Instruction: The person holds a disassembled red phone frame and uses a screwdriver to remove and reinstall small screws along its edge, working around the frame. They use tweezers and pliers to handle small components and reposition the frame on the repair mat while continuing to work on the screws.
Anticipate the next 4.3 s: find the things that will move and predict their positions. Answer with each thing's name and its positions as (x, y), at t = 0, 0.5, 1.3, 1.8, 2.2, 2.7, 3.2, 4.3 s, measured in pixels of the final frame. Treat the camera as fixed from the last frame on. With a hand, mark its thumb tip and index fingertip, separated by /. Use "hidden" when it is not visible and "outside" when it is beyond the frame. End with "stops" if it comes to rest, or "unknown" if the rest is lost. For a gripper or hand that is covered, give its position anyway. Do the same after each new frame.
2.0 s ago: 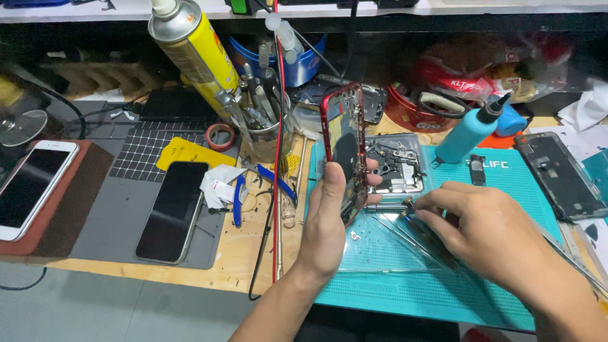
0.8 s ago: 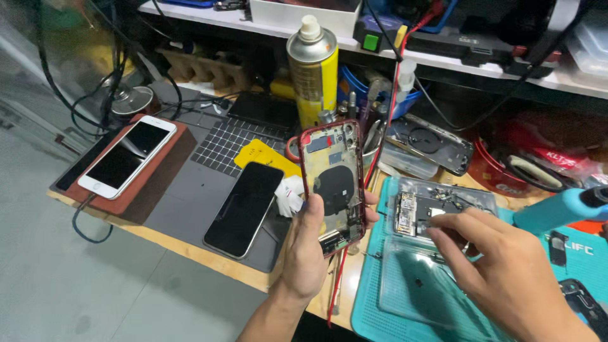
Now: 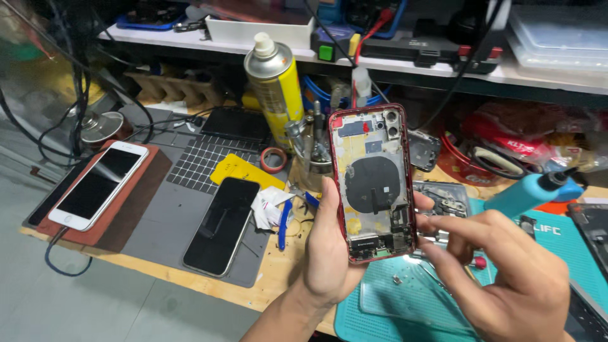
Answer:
red phone frame: (372, 184) (387, 186) (399, 194) (403, 250) (414, 258) (419, 268) (441, 265) (442, 284)
left hand: (319, 175)/(408, 180) (339, 183)/(429, 185) (413, 290)/(420, 174) (386, 186)/(454, 218) (427, 251)/(448, 215) (435, 256)/(448, 210) (433, 254)/(420, 178) (416, 269)/(416, 238)
right hand: (429, 248)/(438, 215) (414, 278)/(418, 259) (463, 226)/(440, 215) (476, 218)/(451, 206) (482, 222)/(461, 206) (490, 240)/(481, 214) (478, 260)/(480, 225) (477, 272)/(471, 236)

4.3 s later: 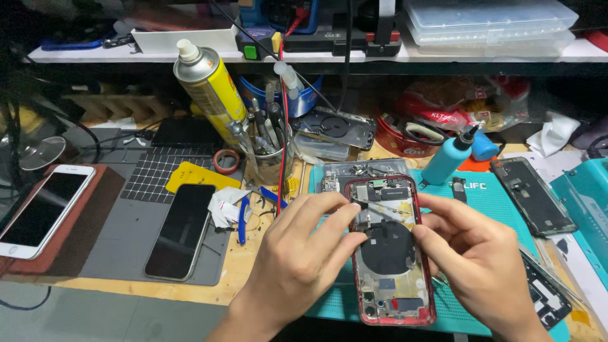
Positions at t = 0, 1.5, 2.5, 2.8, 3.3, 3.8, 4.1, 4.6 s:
red phone frame: (389, 249) (378, 258) (375, 253) (367, 237) (357, 258) (351, 254) (312, 237) (336, 251)
curved metal tweezers: hidden hidden hidden hidden hidden hidden (406, 258) (411, 247)
left hand: (359, 237)/(353, 209) (365, 213)/(365, 199) (374, 217)/(371, 196) (376, 206)/(358, 156) (370, 214)/(360, 198) (363, 210)/(355, 197) (309, 191)/(304, 189) (325, 201)/(344, 189)
right hand: (423, 234)/(416, 204) (405, 246)/(398, 215) (397, 243)/(394, 209) (401, 234)/(400, 197) (398, 244)/(389, 209) (414, 227)/(401, 202) (413, 245)/(415, 236) (403, 253)/(408, 236)

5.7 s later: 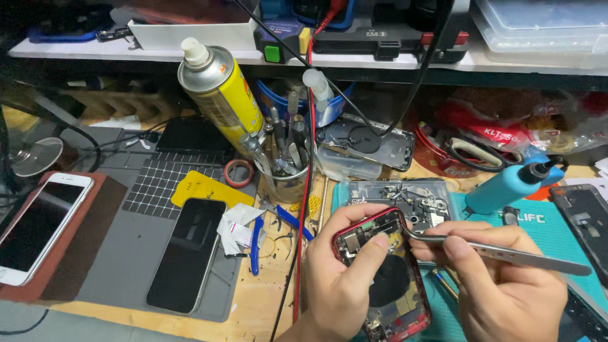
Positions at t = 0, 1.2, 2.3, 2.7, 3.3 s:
red phone frame: (385, 277) (387, 278) (389, 288) (382, 285) (359, 282)
curved metal tweezers: (494, 252) (463, 228) (496, 248) (532, 260) (402, 288)
left hand: (382, 236)/(385, 213) (385, 244)/(386, 220) (384, 247)/(388, 229) (383, 233)/(386, 225) (355, 225)/(346, 195)
right hand: (459, 239)/(458, 236) (456, 225)/(437, 229) (456, 238)/(455, 230) (502, 245)/(492, 242) (401, 295)/(417, 290)

